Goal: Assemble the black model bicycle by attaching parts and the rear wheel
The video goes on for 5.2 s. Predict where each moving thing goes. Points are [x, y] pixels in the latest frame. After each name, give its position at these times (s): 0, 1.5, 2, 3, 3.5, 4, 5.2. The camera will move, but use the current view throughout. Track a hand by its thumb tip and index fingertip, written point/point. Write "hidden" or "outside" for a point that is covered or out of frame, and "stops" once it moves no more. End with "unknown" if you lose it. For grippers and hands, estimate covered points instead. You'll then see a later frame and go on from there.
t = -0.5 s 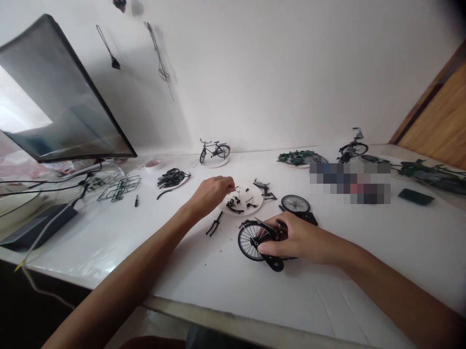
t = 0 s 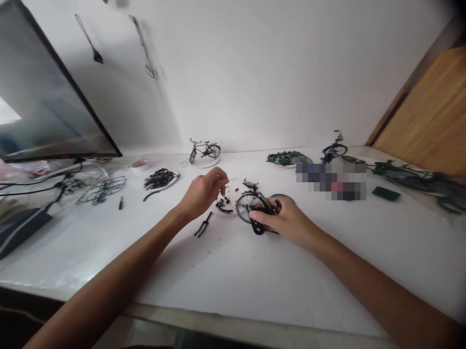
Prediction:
black model bicycle frame with rear wheel: [256, 208] [261, 205] [261, 206] [260, 208] [260, 211] [261, 212] [259, 225]
thin silver fender stay: [231, 180] [249, 198] [249, 199] [249, 200] [251, 204] [250, 205] [246, 217]
left hand: [226, 182]/[228, 184] [254, 196]/[247, 203] [252, 196]/[245, 204] [252, 198]/[243, 209] [248, 203]/[243, 208] [249, 215]/[251, 206] [239, 217]/[247, 220]
right hand: [251, 213]/[260, 220] [252, 210]/[264, 219] [252, 212]/[264, 219] [251, 210]/[263, 220] [251, 210]/[258, 214] [251, 212]/[257, 216] [250, 228]/[258, 232]

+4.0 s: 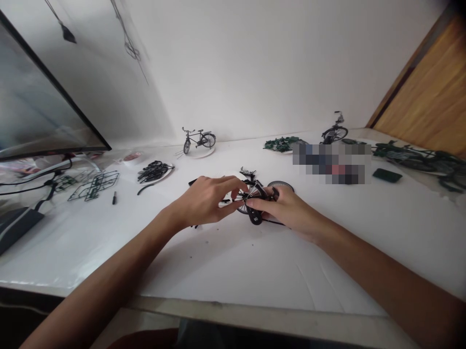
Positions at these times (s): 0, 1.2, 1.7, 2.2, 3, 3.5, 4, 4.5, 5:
black model bicycle frame with rear wheel: [256, 200] [255, 214] [255, 213] [251, 211] [253, 210] [251, 220] [232, 277] [232, 262] [240, 216]
thin silver fender stay: [245, 193] [241, 205] [241, 206] [243, 203] [243, 203] [241, 213] [225, 272] [225, 254] [230, 205]
thin silver support rod: hidden hidden hidden hidden hidden [219, 178] [220, 177] [228, 186] hidden
left hand: [244, 203]/[246, 194] [234, 206]/[242, 209] [237, 213]/[243, 209] [212, 177]/[213, 180] [207, 175]/[212, 178] [216, 177]/[218, 177] [215, 174]/[219, 175] [236, 186]/[237, 187] [223, 178]/[225, 178]
right hand: [247, 200]/[252, 204] [245, 217]/[254, 220] [245, 214]/[254, 217] [246, 213]/[252, 217] [244, 211]/[254, 214] [240, 227]/[247, 224] [235, 304]/[244, 290] [231, 274]/[239, 270] [232, 216]/[240, 223]

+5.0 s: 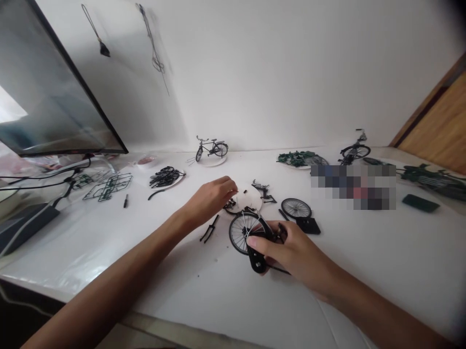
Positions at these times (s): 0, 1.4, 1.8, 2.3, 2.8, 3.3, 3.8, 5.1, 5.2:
black model bicycle frame with rear wheel: [255, 238] [260, 225] [259, 225] [259, 226] [258, 227] [258, 227] [258, 226] [264, 219] [264, 220]
thin silver fender stay: [244, 224] [252, 215] [251, 213] [248, 213] [247, 215] [248, 214] [247, 214] [254, 211] [254, 212]
thin silver support rod: hidden [244, 226] [247, 226] [250, 221] [250, 221] [251, 221] [251, 220] [258, 221] [258, 222]
left hand: [236, 191]/[238, 191] [243, 229]/[242, 230] [243, 231]/[244, 232] [243, 231]/[243, 232] [245, 231]/[244, 233] [245, 232]/[247, 235] [242, 231]/[246, 234] [250, 236]/[244, 217] [250, 238]/[242, 205]
right hand: [246, 236]/[254, 244] [249, 226]/[252, 232] [250, 226]/[254, 234] [250, 227]/[253, 234] [248, 232]/[254, 237] [248, 231]/[256, 239] [249, 230]/[258, 240] [258, 224]/[261, 228] [257, 224]/[259, 228]

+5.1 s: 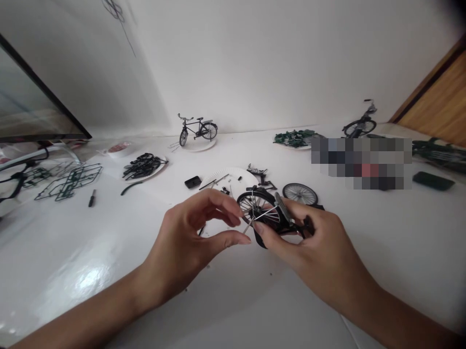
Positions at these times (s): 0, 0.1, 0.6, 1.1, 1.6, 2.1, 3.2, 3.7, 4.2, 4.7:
black model bicycle frame with rear wheel: [268, 214] [268, 215] [262, 223] [263, 228] [260, 231] [259, 234] [261, 225] stops
thin silver fender stay: [253, 204] [253, 204] [246, 215] [248, 215] [247, 217] [246, 221] [248, 210] [247, 208] stops
thin silver support rod: [259, 217] [259, 218] [255, 227] [254, 229] [254, 230] [254, 235] [255, 218] [254, 219] [257, 216] [255, 212]
left hand: [252, 241]/[242, 216] [251, 243]/[238, 198] [253, 256]/[259, 216] [247, 234]/[249, 217] [244, 219]/[237, 225] [245, 218]/[235, 224] [243, 237]/[255, 240] [239, 234]/[244, 232] [238, 230]/[259, 229] [236, 221]/[246, 220]
right hand: [260, 220]/[264, 225] [258, 221]/[261, 225] [255, 232]/[253, 231] [253, 233]/[255, 239] [251, 238]/[253, 242] [251, 241]/[256, 249] [250, 231]/[258, 238] [251, 226]/[257, 235] stops

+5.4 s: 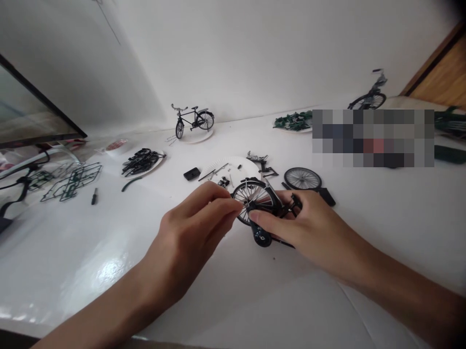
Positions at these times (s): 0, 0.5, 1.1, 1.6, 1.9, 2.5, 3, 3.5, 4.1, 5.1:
black model bicycle frame with rear wheel: [261, 206] [261, 207] [263, 214] [267, 223] [264, 223] [265, 218] [263, 217] [262, 219] [259, 222] [267, 216]
thin silver fender stay: [245, 191] [244, 192] [245, 193] [245, 195] [246, 196] [246, 198] [245, 197] [245, 199] [244, 208] [245, 200]
thin silver support rod: [253, 197] [251, 199] [255, 202] [256, 203] [256, 203] [257, 204] [255, 204] [255, 206] [252, 217] [254, 208]
left hand: [233, 213]/[241, 211] [225, 220]/[246, 216] [243, 213]/[259, 214] [249, 213]/[254, 211] [250, 213]/[260, 212] [244, 207]/[241, 183] [247, 200]/[240, 223] [245, 198]/[242, 221] [245, 201]/[239, 222] [252, 237]/[256, 234]
right hand: [253, 211]/[252, 215] [252, 212]/[256, 220] [248, 217]/[253, 226] [252, 217]/[256, 219] [249, 218]/[252, 219] [251, 215]/[252, 215] [250, 213]/[241, 212] [250, 219]/[243, 215] [248, 227]/[253, 232] [246, 230]/[255, 227]

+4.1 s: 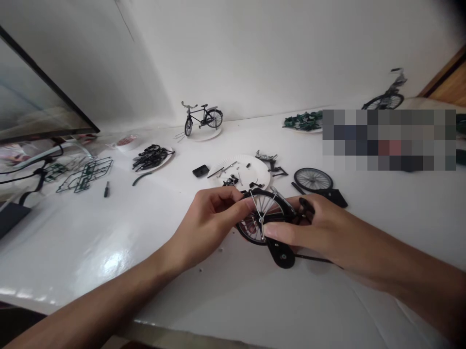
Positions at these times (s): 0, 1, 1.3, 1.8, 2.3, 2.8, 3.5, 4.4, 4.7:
black model bicycle frame with rear wheel: [272, 220] [279, 215] [278, 216] [277, 217] [277, 219] [278, 220] [278, 229] [273, 235] [267, 227]
thin silver fender stay: [256, 206] [257, 198] [256, 194] hidden hidden hidden hidden [261, 225] [256, 214]
thin silver support rod: [264, 215] [269, 206] [270, 203] hidden hidden hidden hidden hidden hidden
left hand: [258, 199]/[251, 219] [266, 234]/[272, 231] [260, 221]/[276, 224] [257, 214]/[265, 211] [263, 215]/[265, 210] [259, 218]/[271, 215] [266, 241]/[280, 207] [277, 240]/[268, 213] [272, 220]/[261, 203]
right hand: [260, 224]/[264, 230] [258, 227]/[267, 225] [258, 218]/[271, 224] [259, 220]/[266, 223] [258, 218]/[267, 224] [261, 220]/[268, 225] [265, 229]/[271, 231] [276, 247]/[266, 202] [266, 239]/[264, 227]

